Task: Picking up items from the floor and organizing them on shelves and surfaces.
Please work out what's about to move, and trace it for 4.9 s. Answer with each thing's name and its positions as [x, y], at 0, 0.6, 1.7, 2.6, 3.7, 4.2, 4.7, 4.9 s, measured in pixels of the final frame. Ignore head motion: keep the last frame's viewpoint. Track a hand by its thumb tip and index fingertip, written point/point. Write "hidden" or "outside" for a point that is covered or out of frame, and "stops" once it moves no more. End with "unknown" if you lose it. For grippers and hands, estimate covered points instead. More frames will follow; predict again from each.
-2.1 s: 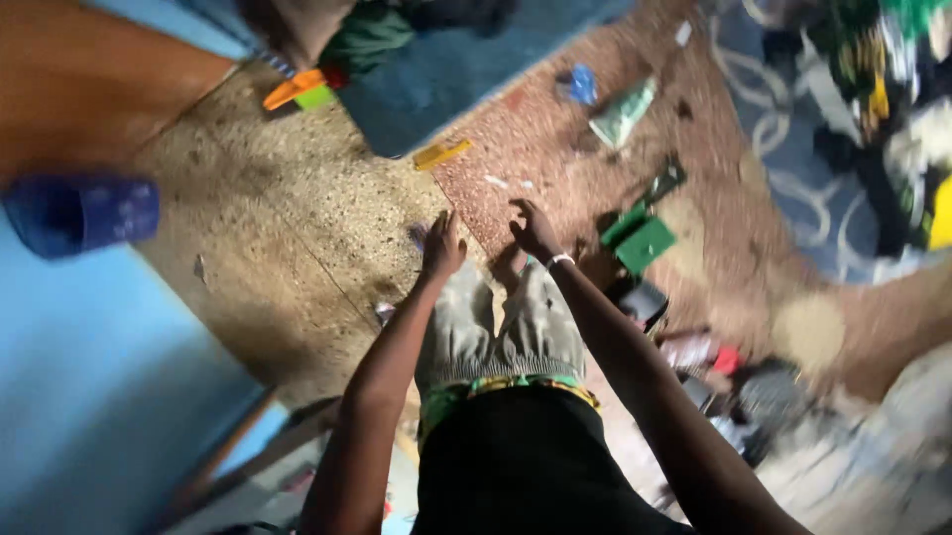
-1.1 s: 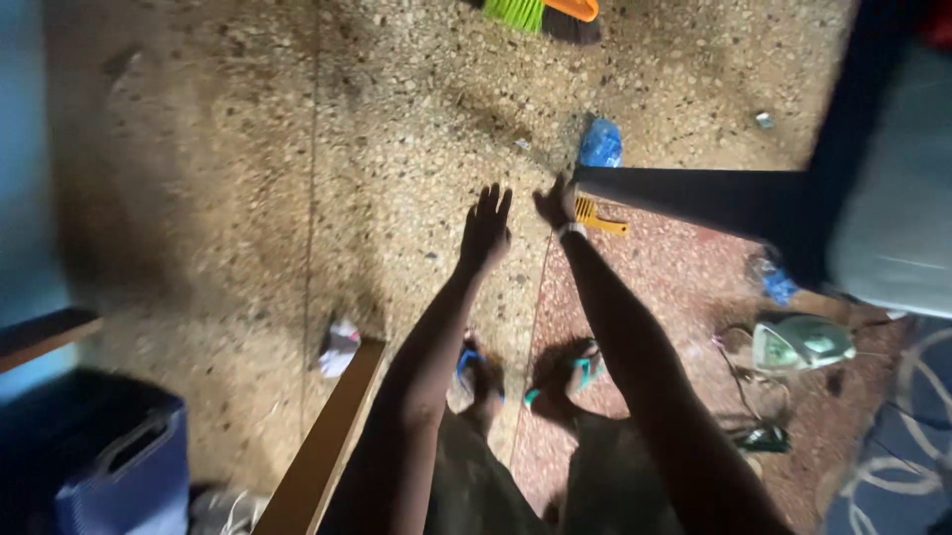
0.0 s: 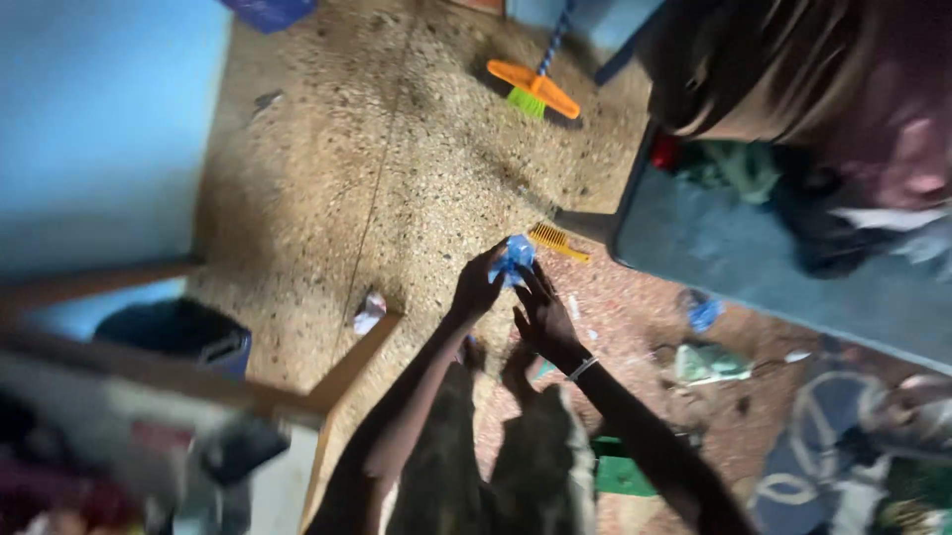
crumpled blue plastic wrapper: [515, 257] [477, 271] outside outside hidden hidden hidden hidden
left hand: [503, 273]/[504, 243] [478, 297]/[455, 261] outside outside [420, 318]/[475, 321] [557, 399]/[598, 400] [670, 438]/[713, 436] [663, 411]/[697, 402]
right hand: [518, 314]/[516, 278] [478, 322]/[466, 264] outside outside [467, 354]/[506, 371] [573, 466]/[605, 486] [688, 495]/[723, 503] [690, 465]/[720, 466]

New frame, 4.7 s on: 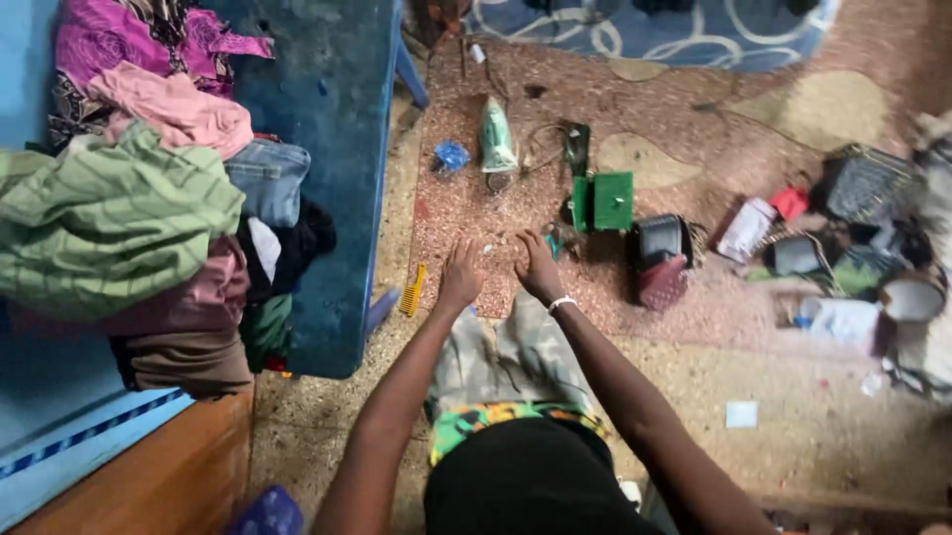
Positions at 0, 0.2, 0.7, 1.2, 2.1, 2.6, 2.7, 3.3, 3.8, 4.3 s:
crumpled blue plastic wrapper: [451, 156] [451, 156] [451, 156] [452, 145] [524, 181] [504, 287] [484, 321] outside outside outside
left hand: [480, 271]/[473, 235] [479, 250]/[468, 222] [476, 191]/[462, 171] [452, 157]/[443, 147] [526, 194]/[523, 189] [502, 308]/[504, 301] [486, 334]/[485, 329] [390, 525]/[380, 520] outside outside
right hand: [517, 259]/[519, 231] [517, 227]/[515, 200] [483, 169]/[486, 152] [454, 152]/[459, 140] [524, 181]/[515, 175] [507, 275]/[494, 274] [486, 317]/[477, 321] outside outside outside

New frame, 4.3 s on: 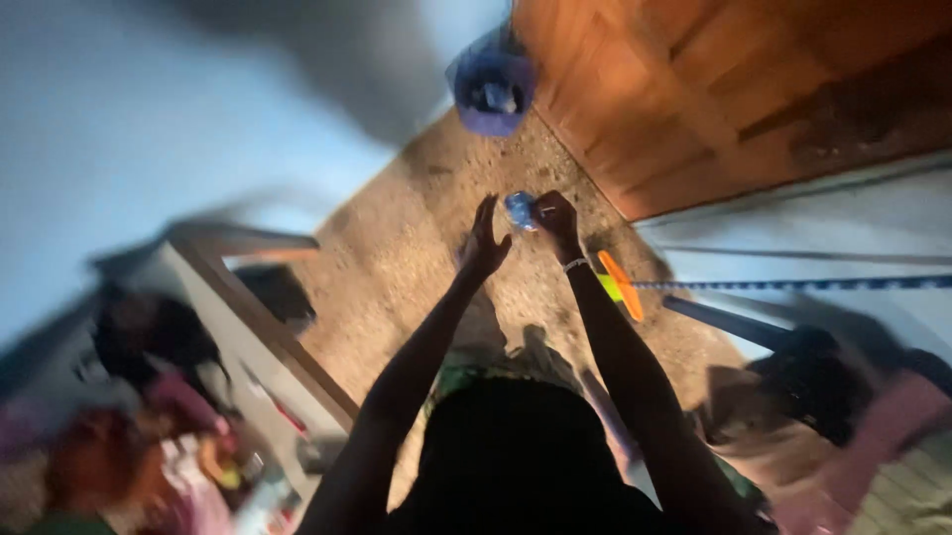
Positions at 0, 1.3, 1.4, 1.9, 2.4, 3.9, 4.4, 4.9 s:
left hand: [508, 241]/[496, 201] [552, 301]/[584, 284] [561, 347]/[599, 339] [547, 522]/outside outside outside [492, 524]/[502, 530] [488, 518]/[500, 517]
right hand: [527, 212]/[534, 209] [566, 286]/[588, 276] [578, 332]/[605, 329] [555, 531]/outside outside outside [473, 525]/[476, 529] [482, 522]/[480, 521]

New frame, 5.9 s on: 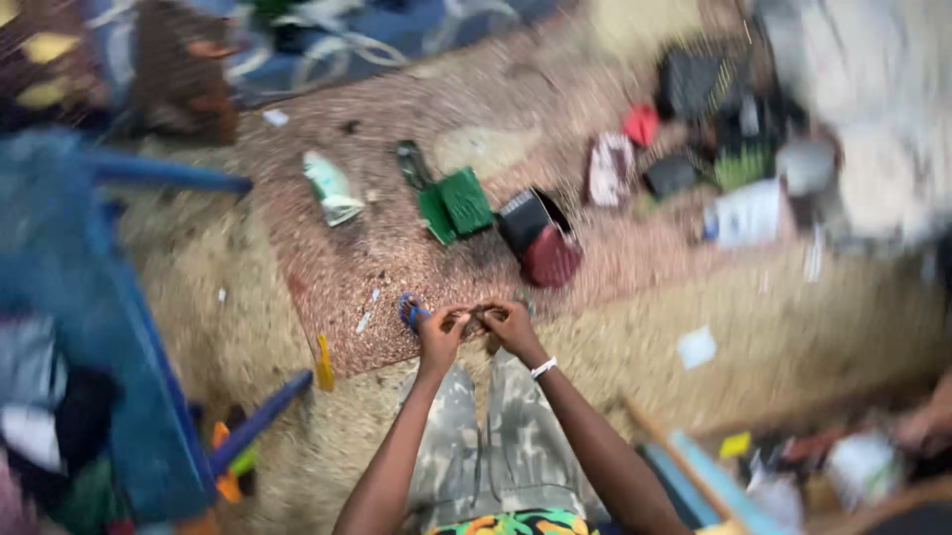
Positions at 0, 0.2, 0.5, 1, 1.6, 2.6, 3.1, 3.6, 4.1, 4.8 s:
small brown scrap: [476, 318] [418, 338] [320, 440] outside outside outside hidden hidden hidden hidden
left hand: [468, 316]/[465, 308] [418, 338]/[413, 326] [325, 424]/[326, 417] outside outside outside outside outside [246, 531]/[215, 503] [407, 465]/[431, 439]
right hand: [481, 314]/[478, 307] [425, 329]/[416, 315] [320, 426]/[315, 427] outside outside outside outside outside [265, 515]/[259, 492] [472, 498]/[496, 490]

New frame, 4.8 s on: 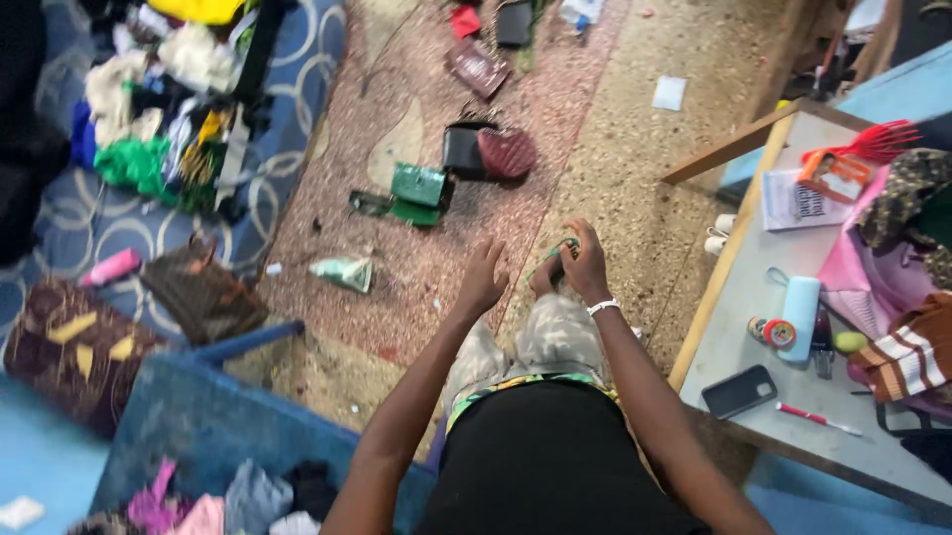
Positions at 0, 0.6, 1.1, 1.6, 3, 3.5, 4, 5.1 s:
left hand: [507, 273]/[500, 240] [602, 125]/[601, 91] [657, 18]/outside outside outside outside outside outside
right hand: [565, 246]/[570, 221] [647, 109]/[653, 85] [704, 33]/[713, 19] outside outside outside outside outside

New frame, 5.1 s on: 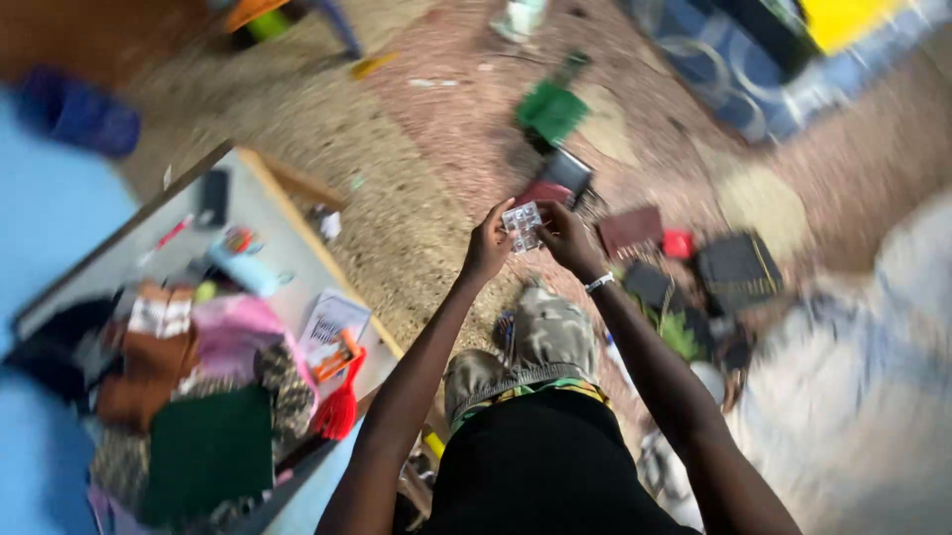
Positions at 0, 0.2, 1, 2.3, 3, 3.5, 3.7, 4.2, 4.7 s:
clear plastic blister pack: [522, 226] [455, 172] [190, 20] outside hidden hidden hidden hidden hidden
left hand: [515, 233]/[511, 199] [452, 186]/[433, 154] [217, 50]/[192, 36] outside outside [73, 37]/[83, 59] [131, 20]/[146, 40] [213, 20]/[234, 33] [300, 87]/[322, 96]
right hand: [535, 228]/[533, 207] [471, 174]/[462, 148] [207, 12]/[186, 4] outside [5, 28]/outside [32, 70]/[42, 86] [103, 62]/[114, 75] [219, 66]/[234, 74] [294, 140]/[307, 146]

